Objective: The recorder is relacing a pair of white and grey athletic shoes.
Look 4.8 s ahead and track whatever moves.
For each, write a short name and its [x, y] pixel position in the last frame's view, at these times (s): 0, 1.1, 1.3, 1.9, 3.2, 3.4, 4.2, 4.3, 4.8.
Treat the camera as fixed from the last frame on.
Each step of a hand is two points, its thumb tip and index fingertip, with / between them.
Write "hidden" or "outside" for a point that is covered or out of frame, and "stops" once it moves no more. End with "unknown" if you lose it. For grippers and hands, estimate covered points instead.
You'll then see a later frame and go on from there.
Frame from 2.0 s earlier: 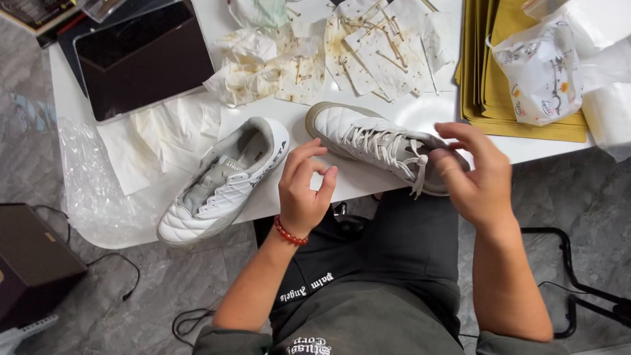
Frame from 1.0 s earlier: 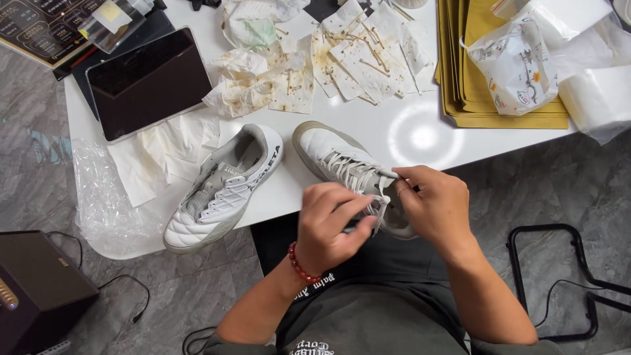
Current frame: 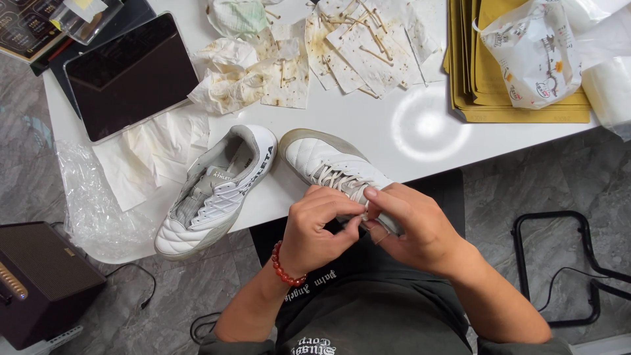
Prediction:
white and grey athletic shoe: [337, 177] [341, 179] [345, 178] [346, 180] [353, 190] [353, 187] [355, 190] [352, 188] [302, 201]
white shoelace: [350, 191] [353, 190] [354, 197] [352, 200] [342, 201] [341, 210] [358, 200] [358, 195] [337, 222]
left hand: [358, 218]/[359, 210] [359, 214]/[363, 206] [358, 217]/[358, 215] [353, 215]/[354, 212] [315, 197]/[310, 178] [323, 234]/[314, 211] [362, 233]/[323, 186] [360, 240]/[319, 187] [312, 262]/[325, 197]
right hand: [369, 223]/[367, 188] [369, 221]/[373, 196] [370, 223]/[377, 205] [369, 228]/[378, 212] [383, 218]/[382, 178] [371, 219]/[360, 182] [380, 219]/[380, 186] [386, 210]/[387, 184] [400, 247]/[410, 218]

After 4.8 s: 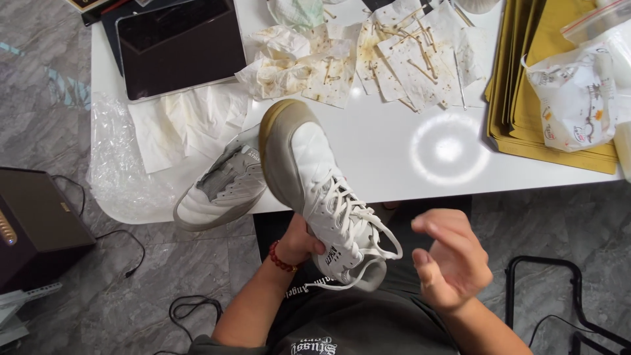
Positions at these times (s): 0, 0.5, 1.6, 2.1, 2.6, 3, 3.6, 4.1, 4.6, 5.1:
white and grey athletic shoe: [320, 192] [313, 205] [328, 132] [323, 71] [332, 8] [325, 16] [331, 23] [338, 25] [325, 19] [296, 55]
white shoelace: [350, 219] [345, 227] [355, 164] [369, 71] [388, 25] [365, 18] [380, 28] [384, 35] [384, 23] [382, 12]
left hand: [322, 251]/[343, 193] [316, 261]/[315, 205] [331, 165]/[318, 136] [334, 102]/[318, 83] [339, 54]/[324, 28] [335, 51]/[313, 26] [342, 63]/[320, 32] [345, 67]/[323, 34] [340, 59]/[311, 26] [336, 93]/[317, 59]
right hand: [415, 250]/[431, 223] [364, 242]/[356, 233] [369, 168]/[343, 136] [385, 91]/[363, 30] [415, 18]/outside [373, 58]/[349, 11] [381, 78]/[397, 44] [388, 65]/[403, 54] [381, 62]/[393, 21] [412, 55]/[428, 51]

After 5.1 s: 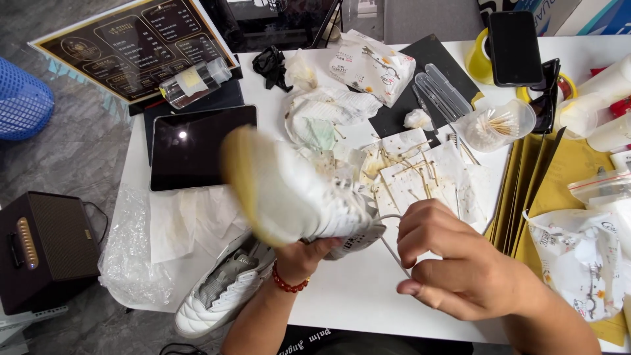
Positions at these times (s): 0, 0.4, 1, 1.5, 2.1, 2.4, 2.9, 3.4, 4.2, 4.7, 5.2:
white and grey athletic shoe: [301, 195] [293, 269] [311, 266] [295, 267] [301, 234] [327, 214] [325, 205] [321, 197] [318, 197] [318, 191] [308, 187]
white shoelace: [380, 225] [333, 266] [347, 271] [329, 269] [338, 264] [357, 252] [347, 223] [345, 206] [341, 202] [340, 193] [325, 189]
left hand: [334, 241]/[321, 200] [255, 276]/[268, 224] [283, 265]/[276, 256] [294, 259]/[274, 235] [307, 235]/[302, 187] [310, 241]/[318, 177] [301, 243]/[340, 177] [294, 229]/[335, 179] [296, 227]/[334, 180] [290, 224]/[330, 184] [278, 256]/[311, 225]
right hand: [402, 294]/[421, 285] [372, 259]/[379, 236] [382, 246]/[386, 241] [391, 254]/[391, 247] [399, 258]/[382, 225] [384, 272]/[360, 181] [396, 253]/[357, 173] [386, 231]/[374, 160] [389, 210]/[381, 181] [402, 210]/[401, 159] [403, 217]/[385, 168]

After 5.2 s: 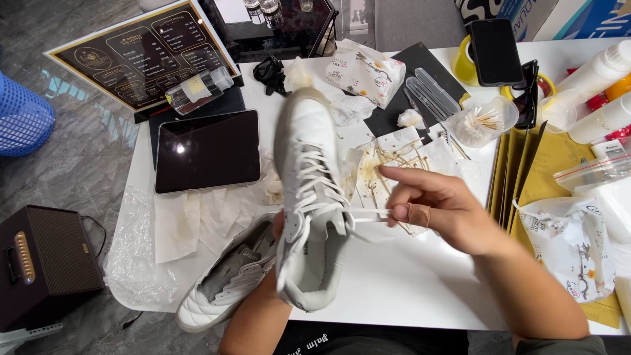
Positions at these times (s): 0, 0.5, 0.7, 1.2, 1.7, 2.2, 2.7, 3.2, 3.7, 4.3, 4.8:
white and grey athletic shoe: [313, 197] [322, 197] [302, 199] [319, 210] [325, 208] [329, 204] [314, 273] [322, 266] [314, 253] [294, 256] [339, 271]
white shoelace: [330, 192] [338, 192] [316, 193] [336, 220] [342, 225] [359, 223] [357, 269] [359, 263] [355, 236] [331, 234] [373, 279]
left hand: [283, 264]/[315, 234] [284, 268]/[319, 241] [297, 240]/[338, 210] [301, 231]/[346, 202] [311, 237]/[349, 201] [327, 246]/[340, 203] [329, 258]/[320, 219] [322, 242]/[303, 225] [286, 218]/[296, 191] [270, 217]/[292, 188] [310, 249]/[307, 243]
right hand: [405, 217]/[387, 171] [411, 219]/[392, 197] [416, 217]/[394, 195] [395, 249]/[382, 226] [376, 246]/[366, 225] [377, 253]/[379, 231] [385, 259]/[379, 193] [407, 274]/[388, 227] [437, 248]/[404, 196] [411, 305]/[419, 298] [405, 256]/[403, 232]

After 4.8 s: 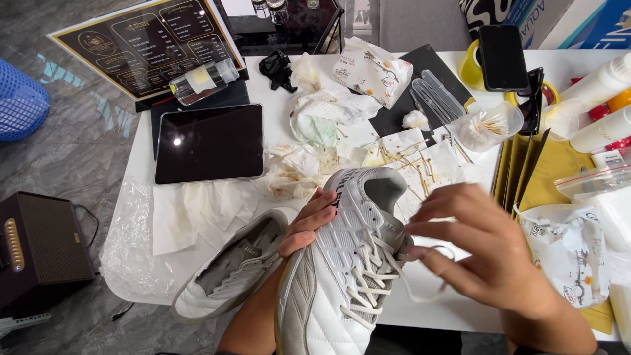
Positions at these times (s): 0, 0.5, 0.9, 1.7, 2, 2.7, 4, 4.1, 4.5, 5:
white and grey athletic shoe: [340, 264] [338, 270] [340, 271] [341, 272] [346, 270] [345, 256] [326, 212] [326, 215] [334, 215] [373, 272]
white shoelace: [378, 274] [379, 279] [383, 279] [383, 279] [385, 277] [374, 267] [343, 215] [345, 220] [350, 224] [368, 262]
left hand: [311, 241]/[309, 235] [321, 244]/[312, 238] [321, 248]/[315, 239] [321, 246]/[315, 239] [325, 248]/[316, 242] [325, 258]/[306, 258] [326, 250]/[325, 177] [322, 253]/[330, 177] [317, 243]/[353, 204] [331, 285]/[332, 235]
right hand: [411, 251]/[410, 228] [397, 241]/[388, 229] [404, 245]/[399, 242] [397, 249]/[378, 241] [397, 257]/[380, 240] [381, 255]/[391, 245] [384, 262]/[365, 238] [384, 266]/[364, 239] [376, 267]/[366, 240] [381, 286]/[384, 279]

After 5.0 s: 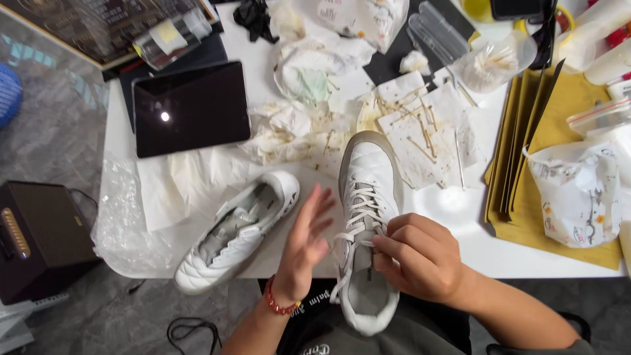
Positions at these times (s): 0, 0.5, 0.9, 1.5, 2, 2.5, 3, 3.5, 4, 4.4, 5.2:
white and grey athletic shoe: [368, 229] [356, 234] [353, 235] [355, 240] [355, 239] [352, 241] [346, 238] [345, 239] [349, 239] [348, 240] [347, 234]
white shoelace: [362, 219] [356, 230] [351, 230] [354, 236] [358, 237] [359, 238] [352, 234] stops
left hand: [325, 246]/[324, 194] [340, 265]/[344, 243] [347, 262]/[344, 255] [348, 272]/[346, 275] [346, 270]/[346, 272] [337, 269]/[338, 271] [343, 274]/[338, 267] [341, 265]/[333, 258] [344, 277]/[342, 260] [334, 254]/[328, 232] [327, 262]/[330, 240]
right hand: [377, 242]/[379, 234] [383, 242]/[385, 239] [372, 249]/[373, 240] [377, 248]/[378, 225] [414, 233]/[416, 219] [417, 227]/[416, 222] [423, 232]/[422, 229] [400, 257]/[406, 246] [374, 272]/[373, 240] [376, 251]/[369, 224] [391, 247]/[395, 234]

